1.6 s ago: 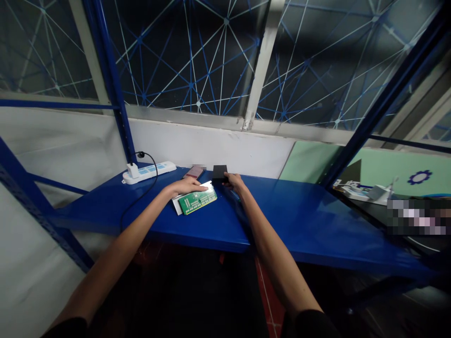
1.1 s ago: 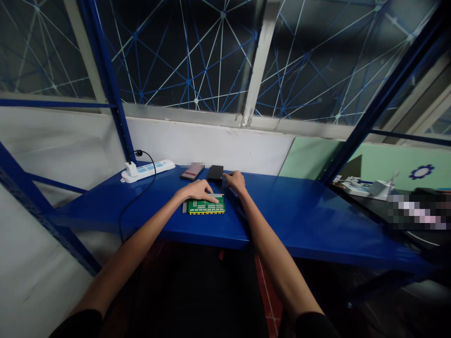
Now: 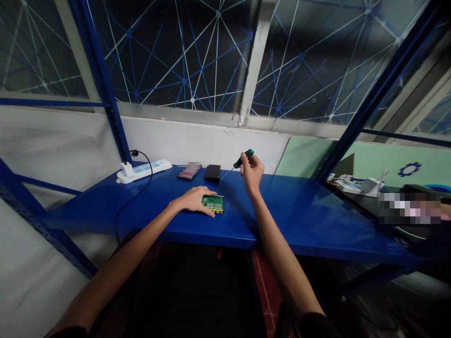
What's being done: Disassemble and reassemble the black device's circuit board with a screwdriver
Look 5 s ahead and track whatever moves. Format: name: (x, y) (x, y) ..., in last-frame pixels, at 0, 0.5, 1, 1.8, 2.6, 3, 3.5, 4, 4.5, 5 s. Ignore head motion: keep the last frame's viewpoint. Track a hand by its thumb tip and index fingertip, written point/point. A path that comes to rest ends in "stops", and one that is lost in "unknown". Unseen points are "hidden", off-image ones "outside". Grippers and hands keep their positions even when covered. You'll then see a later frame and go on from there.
green and black screwdriver: (241, 161) (226, 170) stops
left hand: (213, 215)/(217, 193) (222, 192)/(225, 189) stops
right hand: (243, 154)/(241, 161) (223, 167)/(230, 174) (222, 168)/(228, 175) (220, 170)/(225, 174) (221, 172)/(222, 174) (219, 173)/(222, 174) (218, 174)/(221, 177) stops

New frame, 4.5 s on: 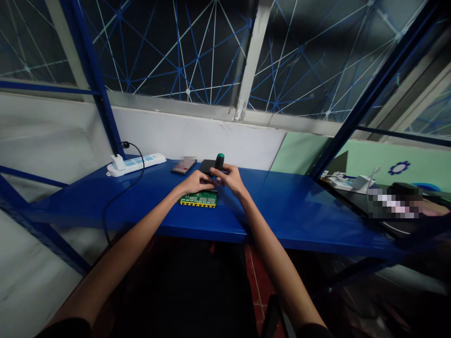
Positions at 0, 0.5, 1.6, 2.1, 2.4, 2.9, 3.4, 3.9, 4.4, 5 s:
right hand: (211, 169)/(213, 173) (211, 169)/(212, 173) (210, 170)/(212, 175) (210, 170)/(211, 175) (210, 170)/(212, 175) (210, 170)/(212, 174) (212, 167)/(221, 168) (211, 169)/(213, 169) stops

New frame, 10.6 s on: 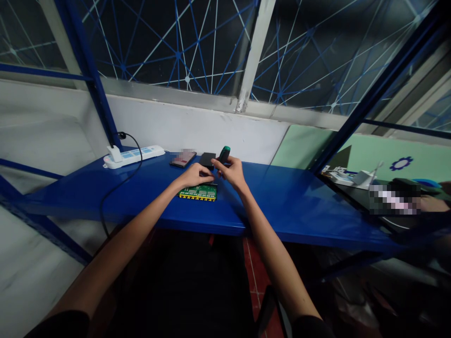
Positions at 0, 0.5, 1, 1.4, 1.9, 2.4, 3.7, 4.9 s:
green and black screwdriver: (222, 158) (225, 157) (235, 155) (230, 157) (218, 159) (211, 161) (201, 161) (201, 161)
left hand: (214, 180)/(215, 180) (211, 185)/(214, 183) (202, 175)/(204, 175) (191, 173)/(196, 171) (202, 173)/(204, 172) (201, 175)/(202, 175) (199, 186)/(201, 186) (199, 188)/(200, 186)
right hand: (213, 160)/(215, 164) (215, 157)/(218, 163) (224, 152)/(227, 151) (220, 155)/(225, 152) (206, 162)/(212, 155) (199, 165)/(204, 158) (197, 172)/(193, 162) (193, 169)/(193, 170)

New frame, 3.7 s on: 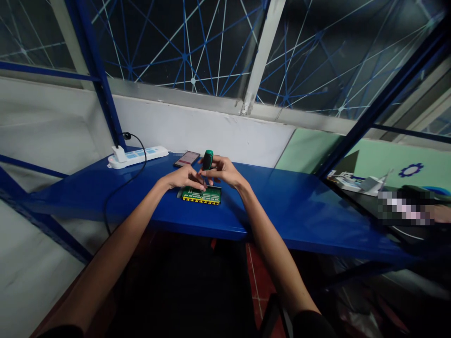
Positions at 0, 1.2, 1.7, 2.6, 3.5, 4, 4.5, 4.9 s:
right hand: (202, 175)/(199, 164) (199, 172)/(198, 173) (199, 174)/(198, 173) (199, 174)/(198, 174) (200, 173)/(201, 176) (199, 172)/(198, 173) stops

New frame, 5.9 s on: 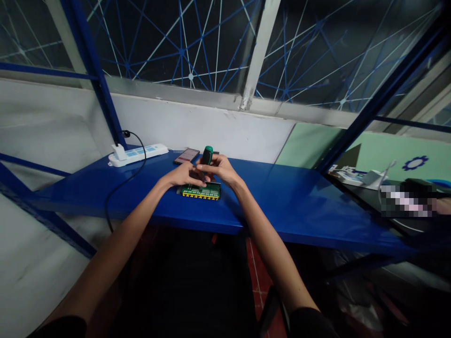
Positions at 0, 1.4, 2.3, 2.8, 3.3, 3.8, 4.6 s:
green and black screwdriver: (206, 159) (219, 151) (222, 150) (215, 152) (192, 151) (197, 152) (195, 154)
left hand: (203, 185)/(207, 182) (204, 185)/(204, 183) (196, 170)/(198, 171) (194, 170)/(198, 168) (191, 171)/(193, 170) (192, 179)/(194, 177) (191, 178)/(193, 177)
right hand: (198, 168)/(196, 164) (210, 152)/(210, 155) (213, 150)/(213, 152) (206, 152)/(209, 159) (184, 151)/(194, 159) (188, 152)/(196, 161) (188, 158)/(187, 156)

